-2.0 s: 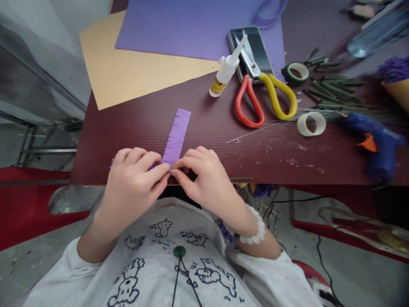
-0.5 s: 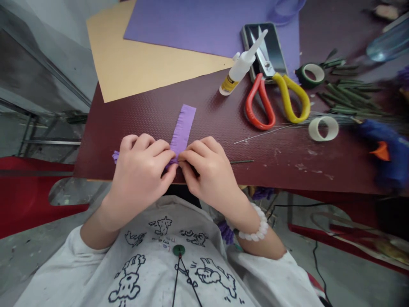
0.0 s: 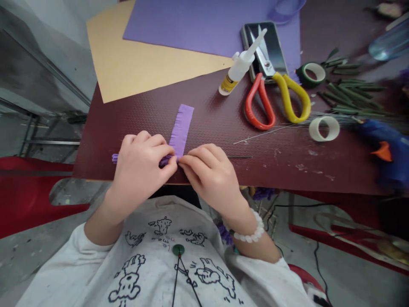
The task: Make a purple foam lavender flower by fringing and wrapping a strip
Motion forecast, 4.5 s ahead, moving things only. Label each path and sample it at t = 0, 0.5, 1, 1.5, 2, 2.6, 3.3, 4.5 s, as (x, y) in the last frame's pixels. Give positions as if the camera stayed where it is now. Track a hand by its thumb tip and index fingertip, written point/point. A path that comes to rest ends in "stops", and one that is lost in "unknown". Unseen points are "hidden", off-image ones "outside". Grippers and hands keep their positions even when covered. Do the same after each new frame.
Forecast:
purple foam lavender flower with fringed strip on wire stem: (176, 148) (176, 143) (176, 145) (176, 136) (176, 140) (178, 136) (177, 133) (179, 130)
left hand: (173, 155)/(172, 158) (172, 159)/(174, 156) (172, 152)/(173, 152) (171, 155)/(173, 152) (171, 152)/(172, 147) (173, 146)/(174, 146) (172, 144)/(174, 144) (175, 141)/(178, 142)
right hand: (183, 164)/(179, 163) (182, 154)/(181, 160) (182, 162)/(179, 162) (183, 148)/(181, 156) (182, 150)/(178, 153) (182, 149)/(179, 151) (182, 144)/(179, 148) (184, 140)/(182, 144)

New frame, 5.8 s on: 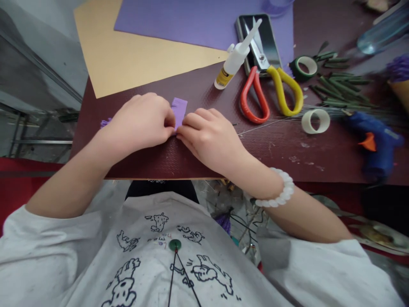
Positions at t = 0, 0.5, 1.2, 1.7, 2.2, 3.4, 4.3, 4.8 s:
purple foam lavender flower with fringed strip on wire stem: (178, 117) (178, 105) (179, 110) (178, 108) (176, 110) (180, 123) (180, 121) (182, 115)
right hand: (179, 134)/(180, 142) (180, 127)/(180, 133) (178, 127)/(177, 132) (180, 126)/(178, 130) (178, 128)/(180, 134) (187, 114)/(184, 111) (180, 134)/(180, 141) (180, 131)/(182, 137)

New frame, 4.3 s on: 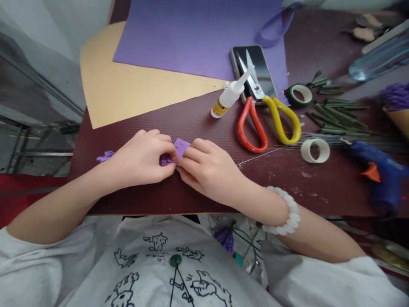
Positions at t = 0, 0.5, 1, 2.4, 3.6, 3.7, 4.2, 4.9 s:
purple foam lavender flower with fringed strip on wire stem: (179, 151) (181, 145) (180, 148) (179, 142) (179, 141) (180, 144) stops
left hand: (171, 162)/(171, 166) (176, 161)/(171, 161) (174, 159)/(171, 161) (175, 154)/(170, 156) (178, 150)/(175, 153) (178, 149)/(175, 152) (174, 148)/(176, 149) (177, 145)/(179, 146)
right hand: (179, 166)/(180, 170) (179, 161)/(181, 167) (181, 161)/(181, 165) (183, 153)/(181, 158) (183, 150)/(181, 152) (184, 151)/(182, 153) (184, 150)/(183, 154) (188, 149)/(184, 152)

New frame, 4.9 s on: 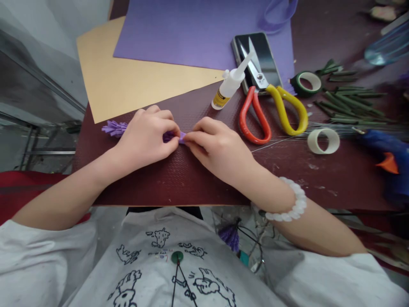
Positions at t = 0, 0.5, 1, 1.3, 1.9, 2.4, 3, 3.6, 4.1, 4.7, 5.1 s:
purple foam lavender flower with fringed strip on wire stem: (181, 136) (117, 131) (149, 65) (145, 41) (177, 43) (219, 61) (238, 59) (237, 98) (238, 101) (236, 112) (241, 108)
left hand: (176, 137)/(178, 139) (178, 132)/(178, 135) (194, 145)/(181, 147) (189, 126)/(178, 120) (185, 129)/(182, 131) (196, 148)/(189, 153) (202, 160)/(194, 169) (193, 156)/(182, 164) (197, 158)/(183, 163) (194, 156)/(195, 151) (161, 128)/(170, 138)
right hand: (187, 141)/(184, 145) (183, 138)/(183, 141) (195, 118)/(197, 124) (185, 122)/(186, 130) (192, 112)/(187, 119) (199, 113)/(183, 115) (201, 128)/(203, 124) (202, 119)/(202, 123) (209, 127)/(206, 112) (202, 150)/(198, 137) (202, 132)/(202, 122)

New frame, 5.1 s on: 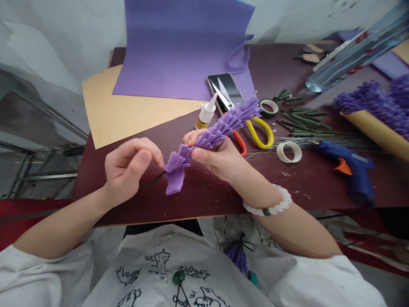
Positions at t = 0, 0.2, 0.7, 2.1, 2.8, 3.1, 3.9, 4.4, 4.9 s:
purple foam lavender flower with fringed strip on wire stem: (214, 136) (213, 135) (205, 134) (212, 137) (211, 135) (209, 143) (199, 128) (209, 129) (209, 125)
left hand: (156, 154)/(164, 161) (174, 166)/(175, 151) (179, 191)/(173, 195) (189, 160)/(178, 154) (191, 168)/(189, 174) (186, 176)/(184, 195) (185, 168)/(189, 173) (181, 173)/(169, 163) (161, 186)/(154, 181)
right hand: (188, 155)/(188, 146) (186, 158)/(185, 150) (179, 149)/(181, 144) (178, 165)/(181, 159) (181, 160)/(181, 155) (195, 170)/(191, 166) (187, 148)/(188, 143) (190, 150)/(192, 145) (191, 142)/(193, 140)

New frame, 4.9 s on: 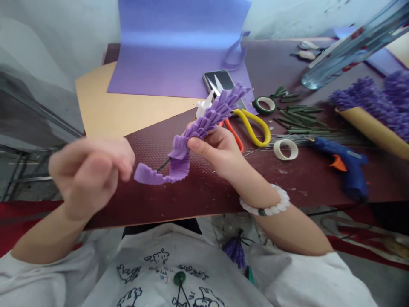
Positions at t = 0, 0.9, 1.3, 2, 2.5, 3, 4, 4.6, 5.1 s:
purple foam lavender flower with fringed strip on wire stem: (204, 125) (200, 128) (206, 129) (193, 121) (195, 125) (194, 128) (190, 126) (184, 128) (185, 131)
left hand: (156, 187)/(149, 182) (179, 161)/(170, 166) (176, 161)/(174, 164) (171, 168)/(187, 179) (177, 172)/(178, 178) (178, 169)/(182, 178) (179, 169)/(178, 176) (175, 163)/(179, 177) (176, 166)/(171, 175)
right hand: (186, 141)/(189, 140) (175, 151)/(185, 146) (176, 153)/(184, 156) (178, 156)/(171, 146) (182, 160)/(169, 141) (179, 152)/(178, 149) (182, 151)/(173, 145) (174, 157)/(172, 147) (164, 159)/(170, 151)

